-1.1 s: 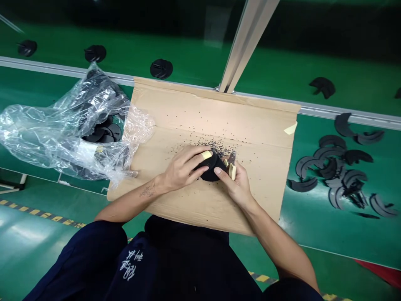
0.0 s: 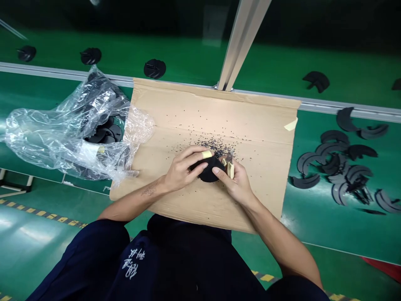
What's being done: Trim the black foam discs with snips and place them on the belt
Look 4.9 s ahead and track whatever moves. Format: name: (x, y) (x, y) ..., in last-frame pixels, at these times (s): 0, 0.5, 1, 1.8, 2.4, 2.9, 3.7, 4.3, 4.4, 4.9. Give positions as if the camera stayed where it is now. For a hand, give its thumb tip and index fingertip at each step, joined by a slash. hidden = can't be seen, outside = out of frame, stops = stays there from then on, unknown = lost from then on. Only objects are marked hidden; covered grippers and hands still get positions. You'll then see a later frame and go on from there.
yellow-handled snips: (230, 166) (228, 170) (230, 183) (225, 182) (225, 181) (226, 180) (234, 175) (222, 174) (221, 174) (224, 180)
black foam disc: (209, 167) (206, 168) (203, 173) (202, 175) (204, 173) (200, 182) (196, 170) (194, 174) (194, 175) (198, 168)
notched black foam piece: (215, 167) (212, 168) (208, 174) (206, 175) (207, 174) (204, 181) (199, 171) (197, 174) (197, 174) (201, 169)
left hand: (207, 163)/(215, 152) (206, 165)/(215, 151) (210, 181)/(213, 165) (206, 177)/(213, 162) (206, 176)/(215, 162) (204, 178)/(209, 175) (208, 179)/(210, 165) (207, 181)/(210, 168) (207, 181)/(210, 168) (207, 176)/(210, 158)
right hand: (212, 166)/(217, 165) (209, 167)/(215, 165) (213, 176)/(213, 175) (213, 176)/(212, 174) (211, 175)/(210, 173) (208, 180)/(210, 176) (218, 173)/(217, 170) (227, 168)/(220, 167) (229, 167)/(222, 171) (217, 175)/(214, 173)

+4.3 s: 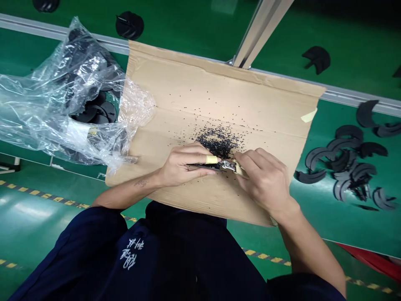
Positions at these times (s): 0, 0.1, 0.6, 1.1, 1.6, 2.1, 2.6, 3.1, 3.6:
yellow-handled snips: (232, 166) (231, 167) (236, 174) (221, 193) (263, 178) (237, 167) (233, 169) (247, 154) (257, 149)
black foam disc: (203, 166) (203, 166) (207, 159) (213, 163) (214, 161) (216, 168) (215, 170) (212, 145) (186, 31)
notched black foam piece: (206, 166) (206, 167) (210, 160) (215, 165) (216, 162) (219, 169) (217, 171) (215, 146) (189, 30)
left hand: (217, 174)/(223, 161) (217, 174)/(222, 161) (217, 169)/(223, 149) (214, 166)/(224, 156) (216, 165)/(221, 158) (216, 168)/(224, 160) (213, 167)/(220, 161) (198, 138)/(210, 137) (189, 18)/(191, 9)
right hand: (239, 161)/(230, 160) (241, 160)/(232, 163) (228, 169)/(225, 166) (230, 177)/(225, 174) (243, 169)/(239, 163) (236, 163)/(231, 156) (241, 161)/(231, 154) (243, 151)/(238, 149) (253, 146)/(254, 143)

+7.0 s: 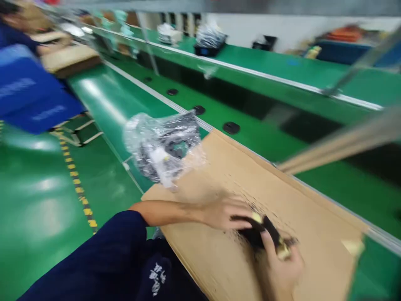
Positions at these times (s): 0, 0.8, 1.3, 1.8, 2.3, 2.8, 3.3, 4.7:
yellow-handled snips: (285, 247) (276, 250) (283, 251) (277, 250) (276, 252) (278, 252) (273, 260) (274, 261)
notched black foam piece: (268, 232) (251, 234) (258, 237) (253, 235) (252, 233) (250, 232) (245, 234) (245, 239)
left hand: (253, 225)/(259, 221) (244, 221)/(249, 206) (246, 222)/(248, 212) (244, 222)/(250, 213) (245, 221)/(245, 213) (246, 224)/(247, 221) (250, 236)/(256, 227) (252, 246)/(261, 234)
right hand: (265, 228)/(269, 232) (256, 229)/(259, 236) (261, 231)/(262, 238) (257, 230)/(258, 237) (256, 232)/(257, 235) (256, 233)/(261, 231) (253, 237)/(256, 237) (253, 240)/(255, 240)

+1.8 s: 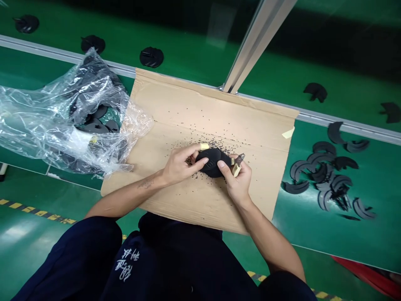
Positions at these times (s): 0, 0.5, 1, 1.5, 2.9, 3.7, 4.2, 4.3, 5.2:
yellow-handled snips: (237, 165) (237, 167) (238, 166) (235, 174) (236, 174) (227, 168) (227, 168) (234, 167) (230, 167)
black foam disc: (211, 161) (211, 161) (212, 161) (207, 165) (209, 169) (206, 170) (207, 169) (205, 165) (212, 168)
notched black foam piece: (222, 161) (221, 161) (219, 161) (215, 165) (215, 170) (210, 170) (210, 169) (208, 165) (215, 169)
left hand: (206, 158)/(209, 146) (207, 157)/(206, 149) (208, 159)/(209, 155) (212, 167)/(216, 156) (214, 175)/(220, 160) (211, 170)/(219, 159) (213, 170)/(218, 161) (212, 166)/(216, 156) (205, 164)/(216, 158)
right hand: (218, 158)/(223, 162) (217, 160)/(221, 162) (217, 161)/(222, 156) (216, 166)/(219, 165) (216, 168)/(218, 168) (229, 164)/(222, 160) (230, 162)/(224, 169) (226, 162)/(221, 165) (236, 163)/(228, 160)

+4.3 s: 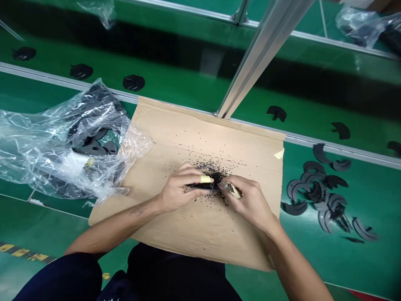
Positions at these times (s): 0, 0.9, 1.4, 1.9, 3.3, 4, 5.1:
yellow-handled snips: (232, 189) (227, 189) (222, 188) (236, 180) (275, 182) (274, 187) (254, 194)
black foam disc: (202, 186) (211, 189) (207, 190) (184, 126) (158, 93) stops
notched black foam piece: (205, 186) (214, 190) (210, 190) (187, 126) (158, 93) stops
notched black foam piece: (276, 113) (276, 113) (276, 113) (276, 113) (281, 139) (258, 174) (240, 192)
left hand: (210, 189)/(213, 179) (203, 186)/(214, 181) (207, 191)/(214, 184) (179, 124)/(184, 121) (270, 135)/(273, 135) (102, 136)/(110, 117) unknown
right hand: (224, 184)/(219, 187) (233, 185)/(225, 181) (232, 184)/(225, 187) (235, 178)/(231, 177) (267, 179)/(269, 164) (256, 175)/(262, 178) (241, 188)/(237, 185)

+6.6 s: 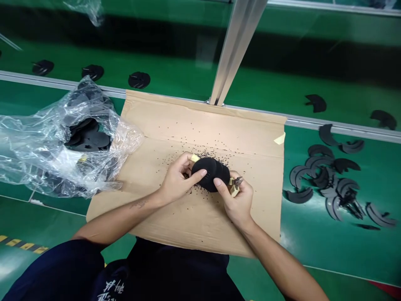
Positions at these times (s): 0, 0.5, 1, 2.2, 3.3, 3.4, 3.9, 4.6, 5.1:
yellow-handled snips: (236, 186) (239, 186) (236, 199) (233, 194) (235, 180) (232, 174) (217, 181) (216, 182) (226, 182)
black foam disc: (205, 172) (206, 180) (205, 184) (202, 183) (196, 173) (195, 172) (192, 177) stops
notched black foam piece: (219, 176) (215, 181) (212, 187) (209, 184) (202, 175) (200, 173) (196, 178) stops
left hand: (206, 170)/(200, 164) (208, 181)/(210, 172) (211, 190)/(220, 177) (194, 183)/(218, 174) (205, 177)/(206, 164) (202, 175)/(205, 163) (198, 182)/(201, 172) stops
right hand: (214, 176)/(217, 178) (215, 180)/(218, 171) (214, 188)/(214, 186) (213, 186)/(213, 183) (219, 187)/(231, 162) (221, 180)/(225, 160) (211, 187)/(210, 165) (212, 187)/(210, 168) (212, 186)/(215, 172)

